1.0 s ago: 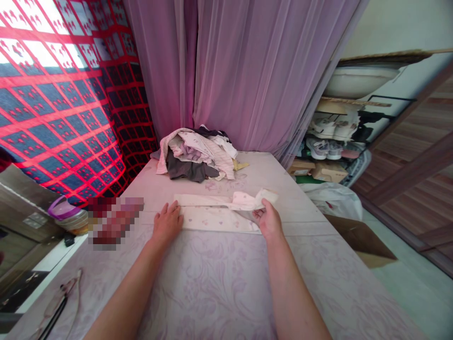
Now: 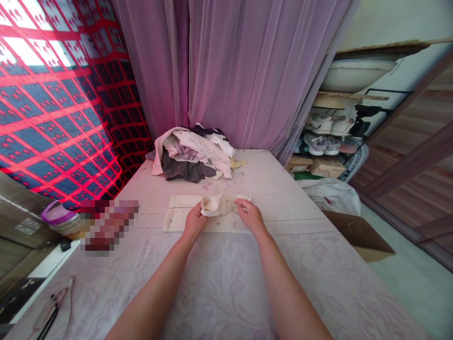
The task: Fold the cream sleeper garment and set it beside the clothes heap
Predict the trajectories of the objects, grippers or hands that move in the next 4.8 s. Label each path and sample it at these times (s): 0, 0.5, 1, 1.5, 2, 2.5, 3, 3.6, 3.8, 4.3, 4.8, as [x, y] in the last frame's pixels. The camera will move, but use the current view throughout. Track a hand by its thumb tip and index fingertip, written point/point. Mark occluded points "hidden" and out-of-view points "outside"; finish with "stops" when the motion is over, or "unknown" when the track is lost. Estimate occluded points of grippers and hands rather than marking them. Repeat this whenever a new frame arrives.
left hand: [210, 210]/[212, 203] [203, 232]/[214, 226] [173, 200]/[171, 194] [172, 194]/[174, 193] [173, 197]/[175, 194] [199, 206]/[201, 199] [203, 206]/[202, 198] [207, 210]/[208, 203] [212, 225]/[214, 212] [229, 273]/[238, 245] [228, 243]/[234, 239]
right hand: [238, 209]/[231, 203] [249, 221]/[239, 222] [244, 194]/[247, 191] [248, 197]/[244, 191] [246, 195]/[245, 191] [223, 203]/[220, 196] [217, 204]/[216, 198] [228, 203]/[225, 200] [245, 200]/[238, 197] [249, 212]/[241, 207] [250, 212]/[241, 207]

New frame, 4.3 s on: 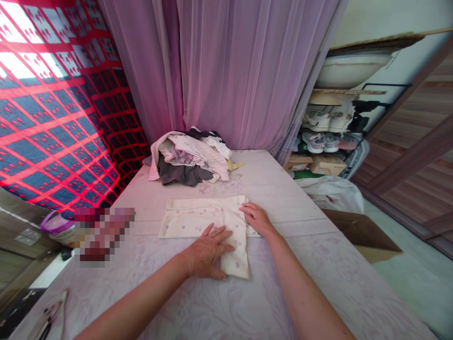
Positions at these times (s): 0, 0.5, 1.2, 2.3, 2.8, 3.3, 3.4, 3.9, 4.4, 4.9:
left hand: [226, 281]/[235, 251] [225, 249]/[231, 244] [189, 209]/[189, 204] [214, 213]/[215, 213] [218, 224]/[220, 216] [210, 216]/[214, 213] [213, 216]/[215, 212] [215, 211]/[214, 210] [210, 214]/[211, 211] [193, 209]/[190, 204]
right hand: [247, 215]/[239, 210] [248, 215]/[239, 210] [241, 200]/[239, 203] [242, 197]/[241, 200] [237, 203]/[233, 202] [236, 211]/[233, 207] [236, 211]/[233, 207] [236, 212]/[232, 205] [241, 206]/[238, 204] [245, 206]/[239, 203]

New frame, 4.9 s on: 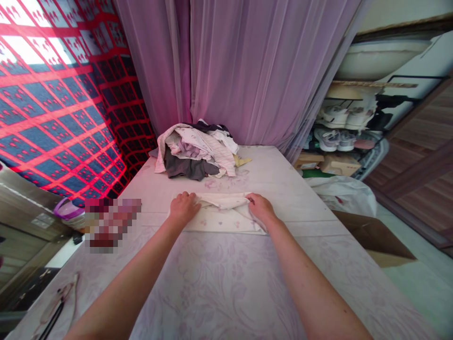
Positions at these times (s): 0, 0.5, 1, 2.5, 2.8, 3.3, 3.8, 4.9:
left hand: [199, 203]/[195, 198] [224, 203]/[230, 197] [217, 214]/[221, 208] [223, 228]/[229, 222] [229, 237]/[232, 218] [213, 200]/[206, 188] [199, 192]/[194, 180] [187, 201]/[188, 197]
right hand: [251, 203]/[245, 199] [256, 196]/[251, 193] [252, 202]/[250, 203] [243, 225]/[238, 218] [241, 209]/[238, 209] [244, 194]/[241, 191] [246, 194]/[245, 198] [244, 193]/[243, 194]

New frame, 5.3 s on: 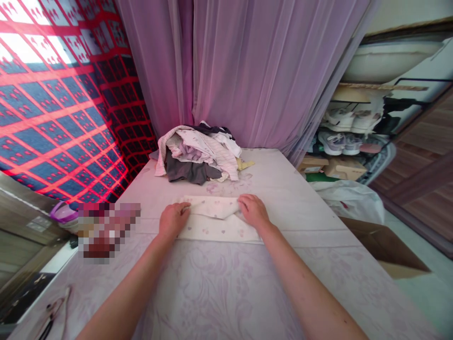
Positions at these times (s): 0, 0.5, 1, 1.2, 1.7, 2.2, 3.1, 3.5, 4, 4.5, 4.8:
left hand: [187, 209]/[189, 205] [184, 209]/[185, 205] [212, 220]/[212, 207] [213, 222]/[214, 209] [213, 222]/[211, 205] [192, 215]/[192, 210] [184, 220]/[181, 227] [188, 218]/[185, 220] [190, 227]/[188, 227] [194, 227]/[192, 223] [183, 211]/[185, 208]
right hand: [240, 202]/[237, 201] [242, 205]/[236, 203] [238, 207]/[238, 205] [240, 206]/[241, 209] [229, 217]/[224, 211] [250, 222]/[247, 223] [251, 225]/[249, 226] [249, 225]/[246, 221] [240, 220]/[238, 217] stops

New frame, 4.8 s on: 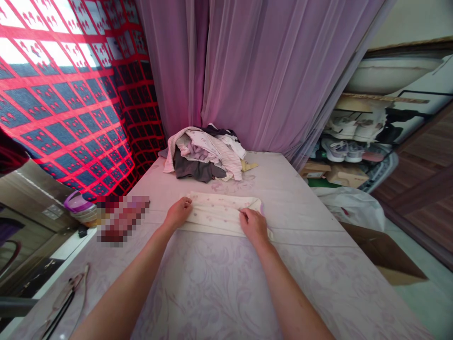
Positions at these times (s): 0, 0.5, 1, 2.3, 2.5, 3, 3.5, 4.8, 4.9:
left hand: [190, 206]/[191, 202] [186, 211]/[190, 202] [214, 223]/[214, 210] [208, 233]/[207, 217] [205, 229]/[205, 218] [189, 214]/[186, 218] [202, 218]/[203, 208] [212, 218]/[211, 207] [212, 217]/[210, 207]
right hand: [242, 214]/[240, 213] [238, 218]/[234, 218] [225, 222]/[223, 209] [223, 233]/[219, 229] [224, 232]/[219, 230] [224, 232]/[218, 230] [225, 224]/[220, 218] [242, 220]/[243, 221] [242, 218]/[242, 222]

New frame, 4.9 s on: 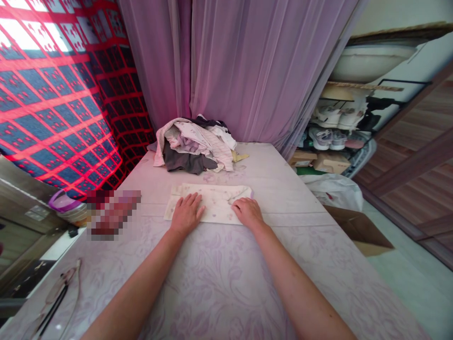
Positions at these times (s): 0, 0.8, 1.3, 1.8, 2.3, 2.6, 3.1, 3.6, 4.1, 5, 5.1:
left hand: [204, 207]/[202, 197] [210, 211]/[208, 198] [211, 211]/[207, 198] [210, 211]/[207, 198] [210, 211]/[207, 198] [216, 222]/[216, 211] [218, 202]/[218, 199] [223, 195]/[219, 198] [227, 210]/[228, 201] [210, 213]/[209, 199] [210, 213]/[209, 199]
right hand: [233, 206]/[233, 209] [216, 217]/[214, 203] [240, 200]/[236, 193] [261, 217]/[258, 216] [259, 217]/[257, 219] [260, 220]/[253, 218] [257, 220]/[254, 220] [258, 220]/[253, 218] [261, 221]/[253, 219] [240, 216]/[239, 204] [233, 211]/[232, 199]

